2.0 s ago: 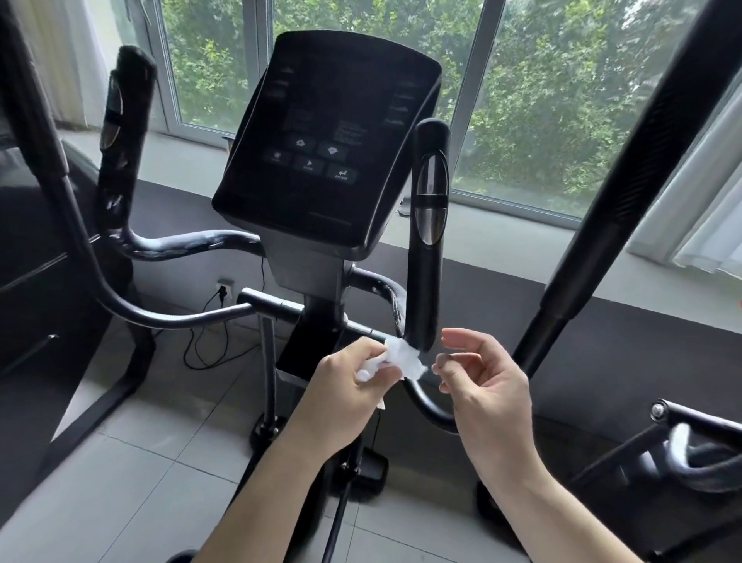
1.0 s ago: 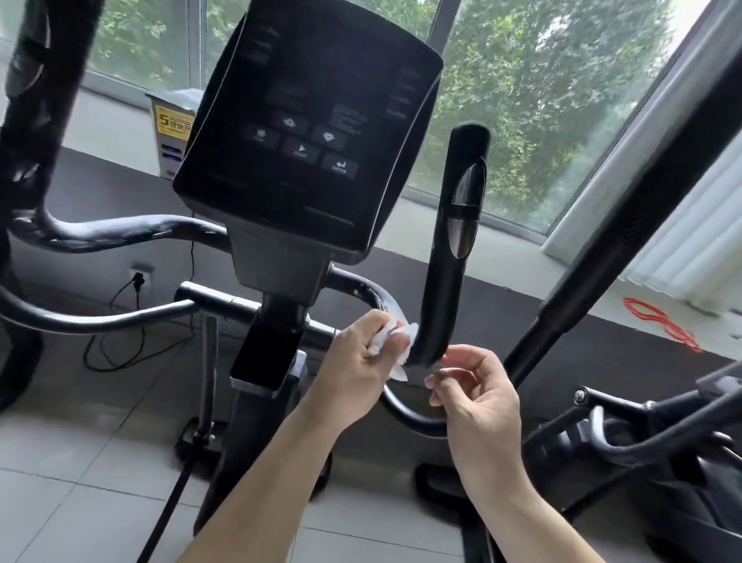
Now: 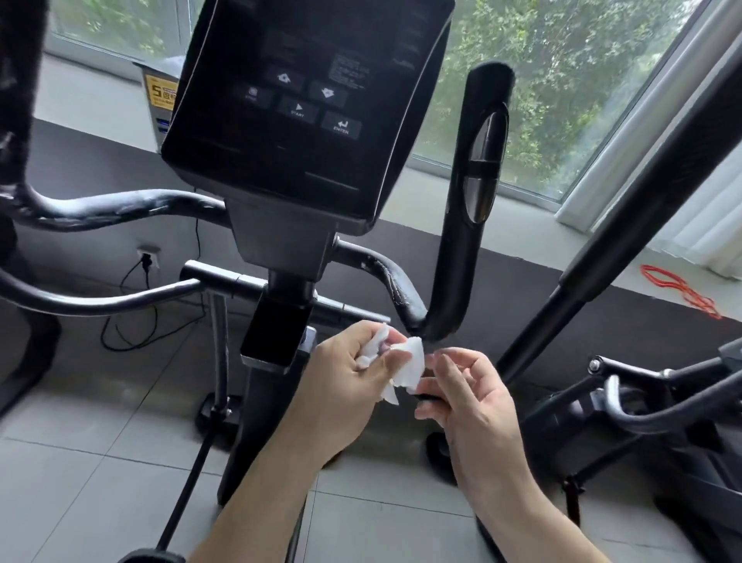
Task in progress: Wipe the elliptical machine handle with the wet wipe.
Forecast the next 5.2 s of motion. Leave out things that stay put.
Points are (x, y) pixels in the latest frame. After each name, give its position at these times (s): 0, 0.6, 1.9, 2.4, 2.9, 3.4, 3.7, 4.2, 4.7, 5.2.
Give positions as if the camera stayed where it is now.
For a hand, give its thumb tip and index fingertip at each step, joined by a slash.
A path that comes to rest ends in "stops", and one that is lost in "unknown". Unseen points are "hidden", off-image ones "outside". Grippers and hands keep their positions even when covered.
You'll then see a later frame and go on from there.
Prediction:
crumpled white wet wipe: (409, 362) (483, 330) (421, 291) (408, 268) (408, 278) (406, 264) (441, 311) (404, 263) (422, 295) (426, 296)
rolled white wipe: (373, 347) (411, 332) (434, 328) (438, 324) (436, 322) (444, 320) (441, 319) (438, 320) (427, 321) (422, 320)
left hand: (409, 347)/(406, 351) (452, 324)/(437, 332) (461, 313)/(438, 326) (475, 311)/(436, 324) (475, 311)/(437, 326) (492, 312)/(441, 323) (482, 314)/(447, 326) (478, 314)/(446, 321) (468, 318)/(435, 325) (461, 315)/(439, 327)
right hand: (433, 352)/(428, 357) (499, 329)/(502, 323) (423, 294)/(429, 284) (411, 274)/(416, 268) (415, 285)/(415, 281) (408, 272)/(412, 266) (449, 313)/(445, 311) (411, 261)/(408, 263) (429, 297)/(428, 297) (433, 306)/(430, 305)

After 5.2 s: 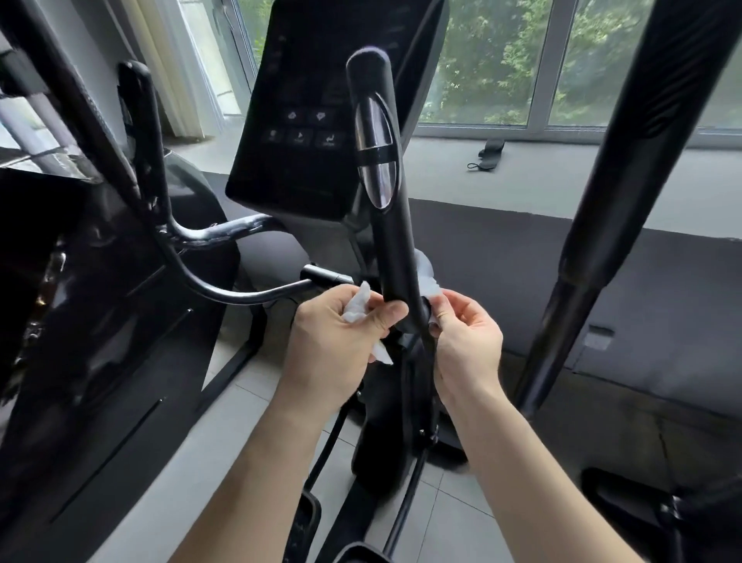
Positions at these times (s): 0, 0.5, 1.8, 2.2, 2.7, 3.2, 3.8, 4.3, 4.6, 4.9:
crumpled white wet wipe: (428, 287) (438, 301) (423, 293) (425, 290) (424, 309) (423, 293) (392, 315) (354, 315) (384, 295) (411, 283)
rolled white wipe: (358, 304) (355, 301) (368, 304) (370, 298) (367, 302) (367, 297) (333, 329) (326, 324) (361, 308) (392, 296)
left hand: (403, 301)/(386, 313) (398, 302)/(382, 313) (400, 309)/(382, 339) (399, 307)/(383, 334) (399, 307)/(383, 338) (400, 305)/(382, 330) (364, 329)/(369, 322) (352, 314)/(358, 327) (381, 297)/(390, 298) (396, 277)/(395, 298)
right hand: (436, 297)/(432, 295) (449, 304)/(446, 302) (417, 300)/(417, 303) (417, 299)/(414, 299) (419, 314)/(421, 311) (414, 314)/(420, 307) (383, 346)/(387, 327) (416, 338)/(411, 329) (395, 323)/(399, 287) (392, 323)/(404, 285)

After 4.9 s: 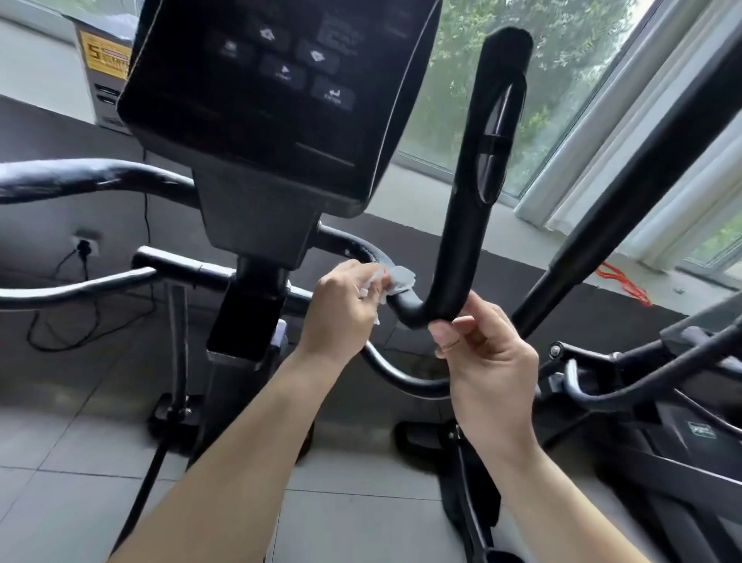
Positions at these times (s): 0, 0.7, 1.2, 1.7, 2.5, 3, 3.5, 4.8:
crumpled white wet wipe: (399, 279) (389, 277) (402, 294) (411, 326) (388, 298) (403, 293) (387, 264) (344, 237)
rolled white wipe: (373, 293) (359, 291) (374, 309) (395, 351) (361, 300) (370, 303) (357, 277) (333, 256)
left hand: (382, 272)/(375, 295) (374, 278)/(388, 281) (392, 297)/(405, 293) (416, 336)/(406, 331) (378, 290)/(379, 296) (395, 290)/(401, 293) (377, 266)/(383, 269) (341, 241)/(344, 246)

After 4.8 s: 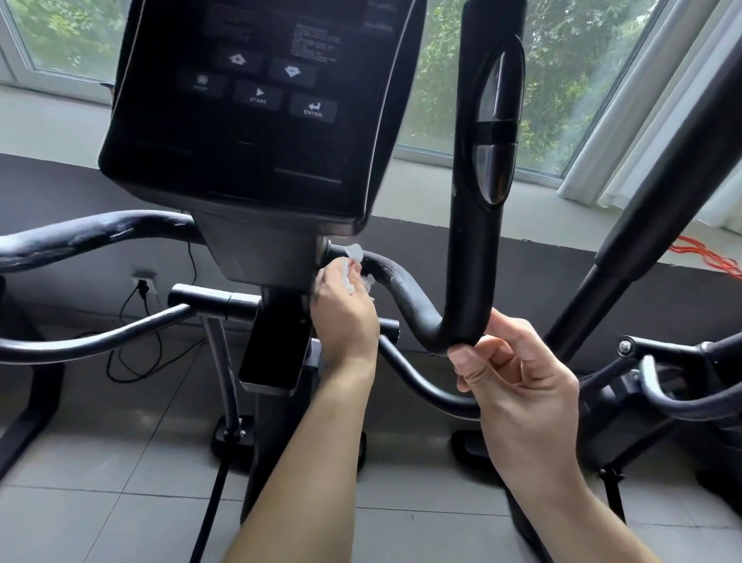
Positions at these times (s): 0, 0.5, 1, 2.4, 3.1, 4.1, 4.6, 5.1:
crumpled white wet wipe: (356, 254) (374, 255) (404, 339) (435, 411) (407, 356) (388, 251) (375, 243) (414, 290)
rolled white wipe: (347, 276) (359, 267) (364, 329) (366, 395) (357, 375) (374, 274) (361, 263) (379, 314)
left hand: (352, 260)/(357, 264) (366, 258)/(370, 268) (397, 328)/(402, 333) (420, 414)/(427, 407) (395, 363)/(396, 383) (372, 266)/(387, 253) (363, 257)/(369, 260) (405, 301)/(411, 314)
right hand: (456, 356)/(470, 309) (455, 356)/(468, 312) (461, 354)/(484, 310) (421, 454)/(419, 410) (423, 379)/(411, 380) (463, 358)/(480, 306) (458, 356)/(475, 305) (459, 358)/(471, 305)

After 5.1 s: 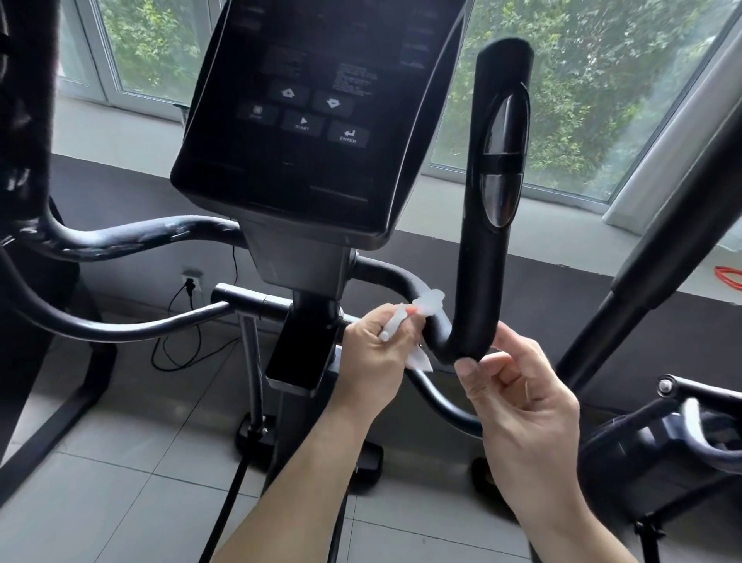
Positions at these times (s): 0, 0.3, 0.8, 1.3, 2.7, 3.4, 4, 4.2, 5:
crumpled white wet wipe: (429, 303) (404, 281) (409, 296) (404, 288) (418, 293) (405, 285) (482, 399) (550, 450) (655, 419)
rolled white wipe: (394, 323) (376, 300) (387, 316) (381, 307) (385, 303) (377, 302) (428, 422) (498, 464) (473, 335)
left hand: (420, 313)/(425, 325) (401, 287)/(399, 281) (405, 301)/(409, 324) (397, 290)/(402, 305) (406, 296)/(407, 314) (401, 293)/(404, 305) (477, 412)/(481, 416) (546, 458)/(562, 451) (502, 317)/(485, 369)
right hand: (462, 368)/(477, 319) (461, 368)/(477, 319) (462, 369)/(478, 320) (462, 366)/(479, 321) (441, 366)/(475, 314) (459, 369)/(478, 323) (490, 393)/(492, 371) (552, 426)/(515, 423) (645, 405)/(664, 403)

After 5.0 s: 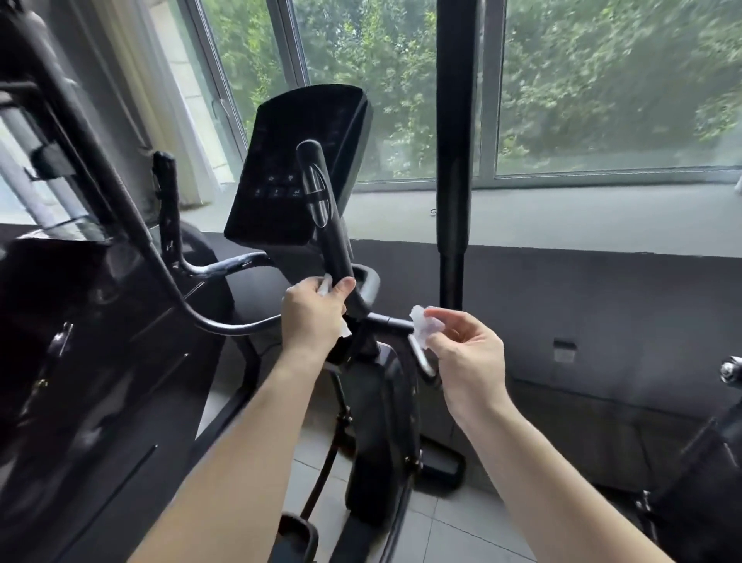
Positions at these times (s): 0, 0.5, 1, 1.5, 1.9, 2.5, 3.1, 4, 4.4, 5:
crumpled white wet wipe: (424, 326) (406, 327) (384, 281) (368, 281) (365, 296) (362, 318) (484, 347) (477, 211) (435, 205) (381, 209)
rolled white wipe: (326, 287) (323, 283) (321, 286) (316, 290) (314, 295) (312, 299) (450, 363) (450, 233) (414, 229) (379, 221)
left hand: (348, 277)/(339, 307) (348, 277)/(336, 305) (348, 279)/(336, 294) (346, 285)/(342, 282) (337, 287)/(338, 278) (332, 288)/(337, 299) (461, 360)/(467, 358) (454, 227)/(459, 227) (419, 221)/(419, 222) (380, 211)/(388, 218)
right hand: (422, 319)/(425, 315) (406, 330)/(409, 309) (380, 278)/(385, 270) (371, 288)/(362, 275) (365, 310)/(363, 298) (360, 322)/(369, 320) (502, 359)/(484, 330) (479, 203)/(478, 207) (432, 196)/(432, 205) (380, 206)/(382, 208)

